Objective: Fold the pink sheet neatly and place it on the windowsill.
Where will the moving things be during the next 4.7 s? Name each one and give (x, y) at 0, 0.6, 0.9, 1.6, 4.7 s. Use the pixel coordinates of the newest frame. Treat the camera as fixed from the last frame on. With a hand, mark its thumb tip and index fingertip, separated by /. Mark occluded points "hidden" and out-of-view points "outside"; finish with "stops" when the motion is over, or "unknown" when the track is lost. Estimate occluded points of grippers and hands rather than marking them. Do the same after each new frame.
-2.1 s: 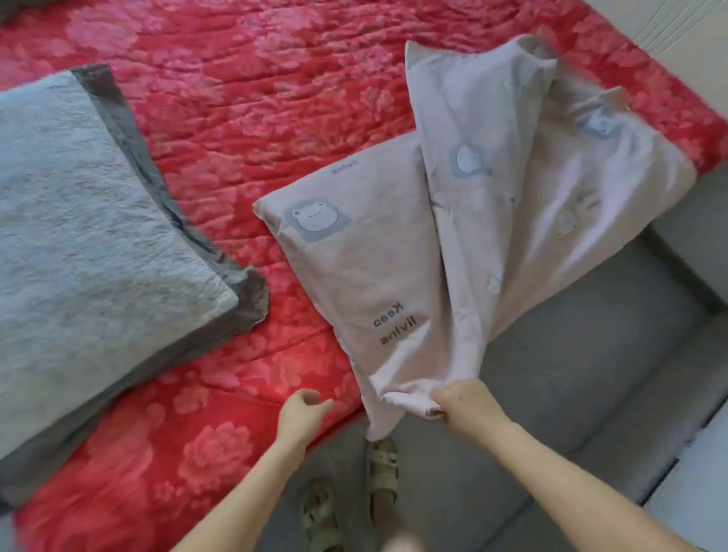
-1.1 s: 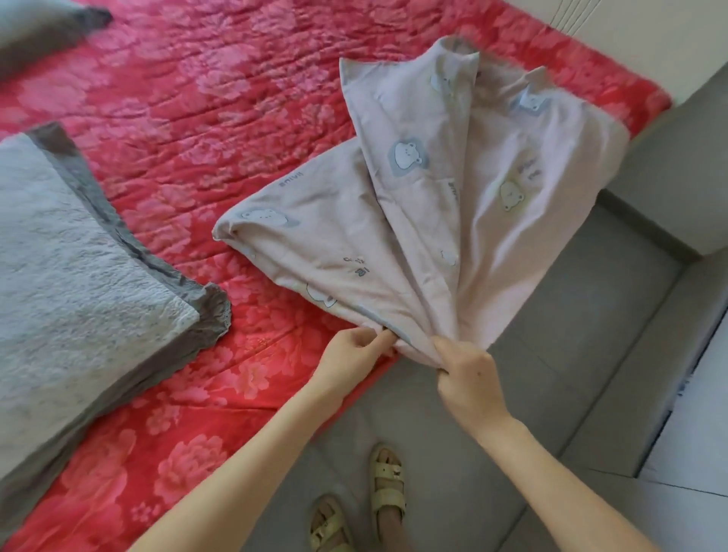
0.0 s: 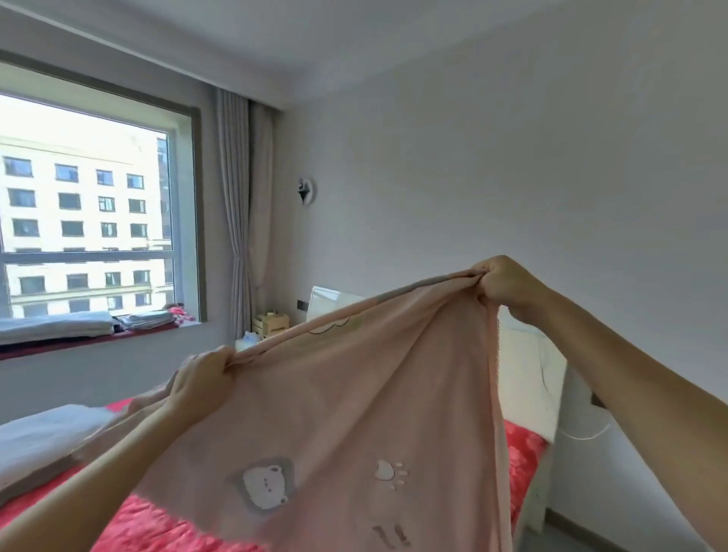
pink bear-print sheet: (353, 427) (402, 311) (415, 289) (397, 308) (398, 527)
left hand: (225, 369)/(231, 371) (343, 210)/(334, 224) (376, 215)/(354, 203) (279, 332)/(267, 342) outside
right hand: (490, 293)/(469, 298) (504, 219)/(498, 215) (498, 187)/(494, 189) (418, 167)/(420, 168) (472, 422)/(470, 434)

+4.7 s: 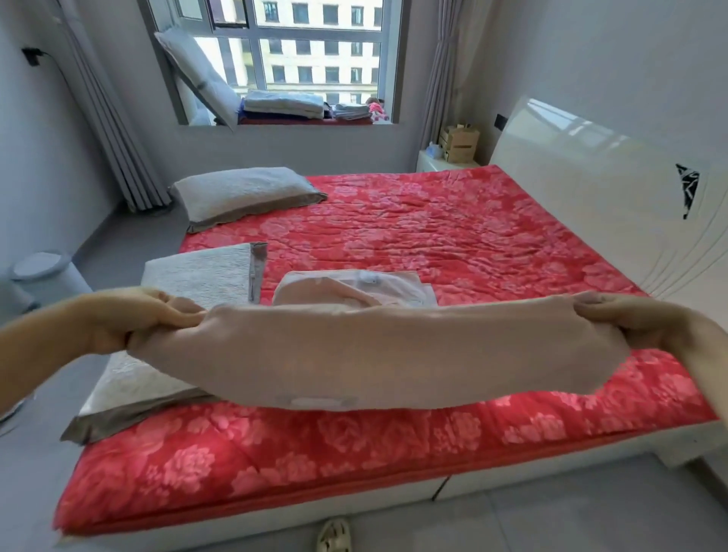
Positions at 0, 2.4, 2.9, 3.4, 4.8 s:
pink bear-print sheet: (375, 347) (389, 316) (393, 316) (397, 324) (410, 321)
right hand: (568, 309)/(545, 319) (418, 314)/(419, 321) (425, 343)/(437, 342) (436, 330)/(438, 335) (445, 325)/(453, 325)

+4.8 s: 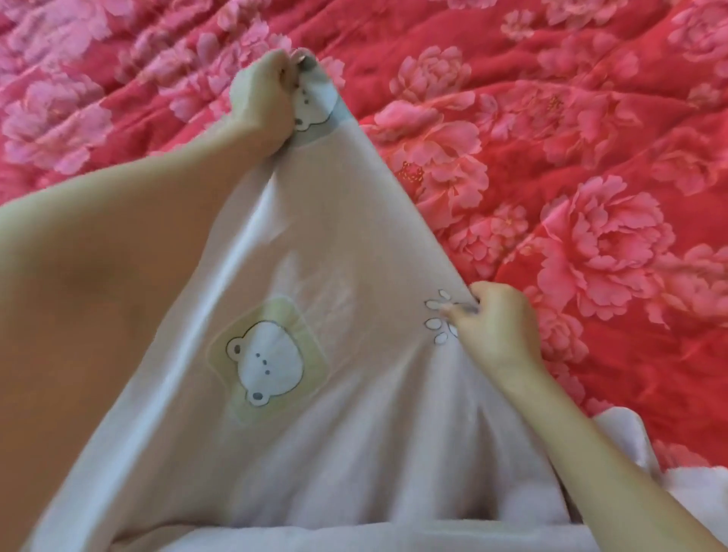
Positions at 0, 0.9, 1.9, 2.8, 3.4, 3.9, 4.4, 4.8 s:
pink bear-print sheet: (336, 364) outside (187, 517) outside outside (180, 537) (181, 520) outside
left hand: (284, 78)/(288, 96) outside outside outside outside outside/(105, 511) outside/(225, 480) outside
right hand: (442, 299)/(477, 318) outside (332, 371)/(327, 316) outside outside (472, 443)/(522, 416) (432, 528)/(514, 488) outside

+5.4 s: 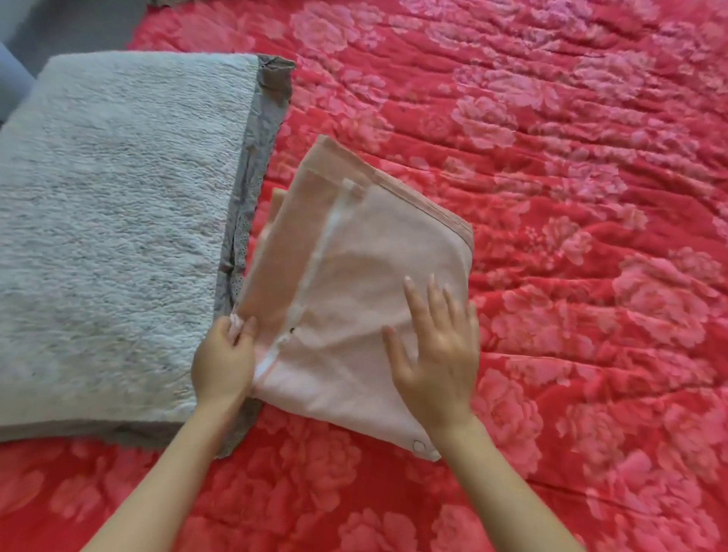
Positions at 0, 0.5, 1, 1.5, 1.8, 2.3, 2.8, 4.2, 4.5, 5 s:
pink bear-print sheet: (358, 296) (359, 323) (368, 305) (331, 404) (50, 442) outside outside outside outside outside
left hand: (251, 316)/(239, 344) (249, 349)/(233, 362) (262, 325)/(228, 356) outside unknown
right hand: (390, 318)/(410, 276) (298, 281)/(305, 249) (413, 337)/(474, 324) (407, 539)/(427, 529) unknown

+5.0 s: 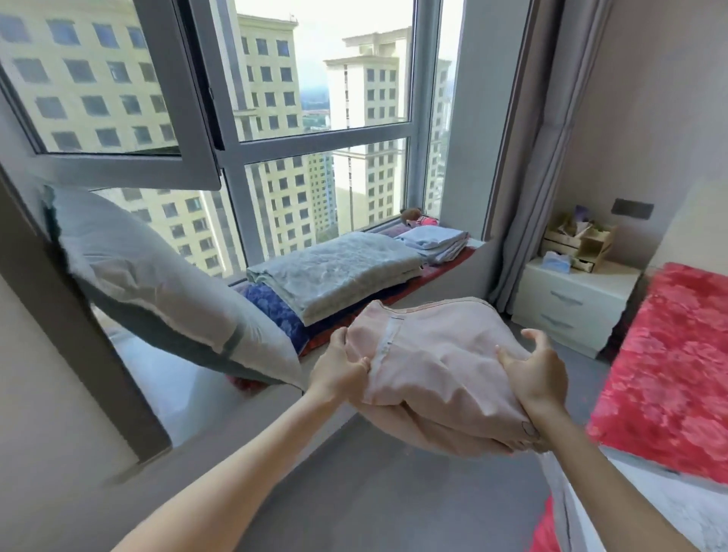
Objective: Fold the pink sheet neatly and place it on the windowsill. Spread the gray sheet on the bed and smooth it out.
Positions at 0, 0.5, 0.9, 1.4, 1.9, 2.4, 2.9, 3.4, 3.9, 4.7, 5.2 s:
pink bear-print sheet: (438, 370) (400, 299) (433, 262) (404, 230) (349, 285) (338, 278) (338, 278) hidden hidden hidden hidden
light gray sheet: (433, 242) (433, 242) (433, 242) (433, 242) (433, 242) (428, 243) (428, 244) (490, 228) (607, 238) (719, 300) (723, 319)
left hand: (372, 356)/(349, 325) (353, 264)/(346, 254) (390, 232)/(386, 226) (386, 210)/(371, 204) (382, 226)/(374, 224) (425, 233)/(416, 232) (427, 240)/(425, 237) (471, 212)/(476, 215) (601, 210)/(605, 217) outside outside
right hand: (499, 346)/(522, 332) (432, 262)/(443, 259) (452, 226)/(463, 223) (431, 191)/(436, 188) (403, 234)/(400, 235) (450, 236)/(463, 233) (454, 229)/(457, 229) (515, 208)/(515, 202) (654, 209)/(662, 208) outside (712, 324)/(708, 321)

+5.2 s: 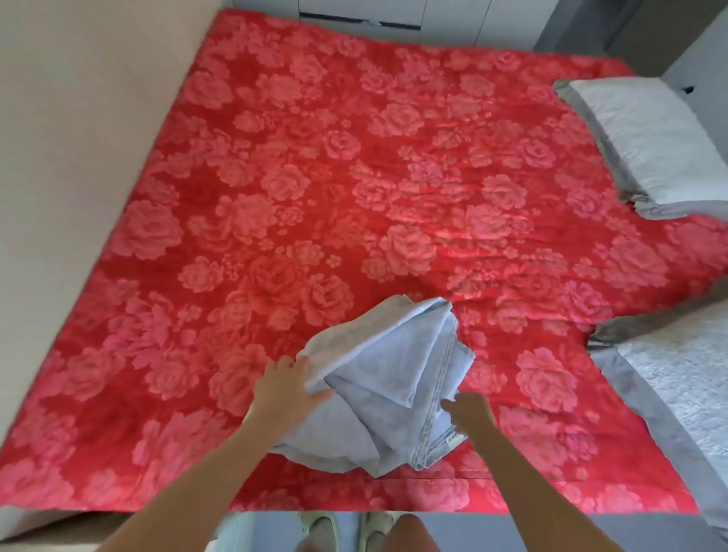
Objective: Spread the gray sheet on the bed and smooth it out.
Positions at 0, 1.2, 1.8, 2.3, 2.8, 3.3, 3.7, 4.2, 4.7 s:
light gray sheet: (370, 387) (438, 186) (413, 277) (411, 286) (402, 263) (375, 292) (354, 316) (341, 306) (393, 396)
left hand: (327, 387)/(309, 362) (256, 39)/(261, 49) (272, 161)/(262, 144) (306, 312)/(280, 310) (299, 261)/(302, 266) outside outside outside (417, 202)/(399, 218)
right hand: (442, 410)/(448, 418) outside (703, 295)/(707, 297) (400, 359)/(429, 345) (460, 328)/(457, 328) (530, 279)/(520, 232) (323, 304)/(397, 262) (553, 280)/(592, 301) (480, 224)/(476, 240)

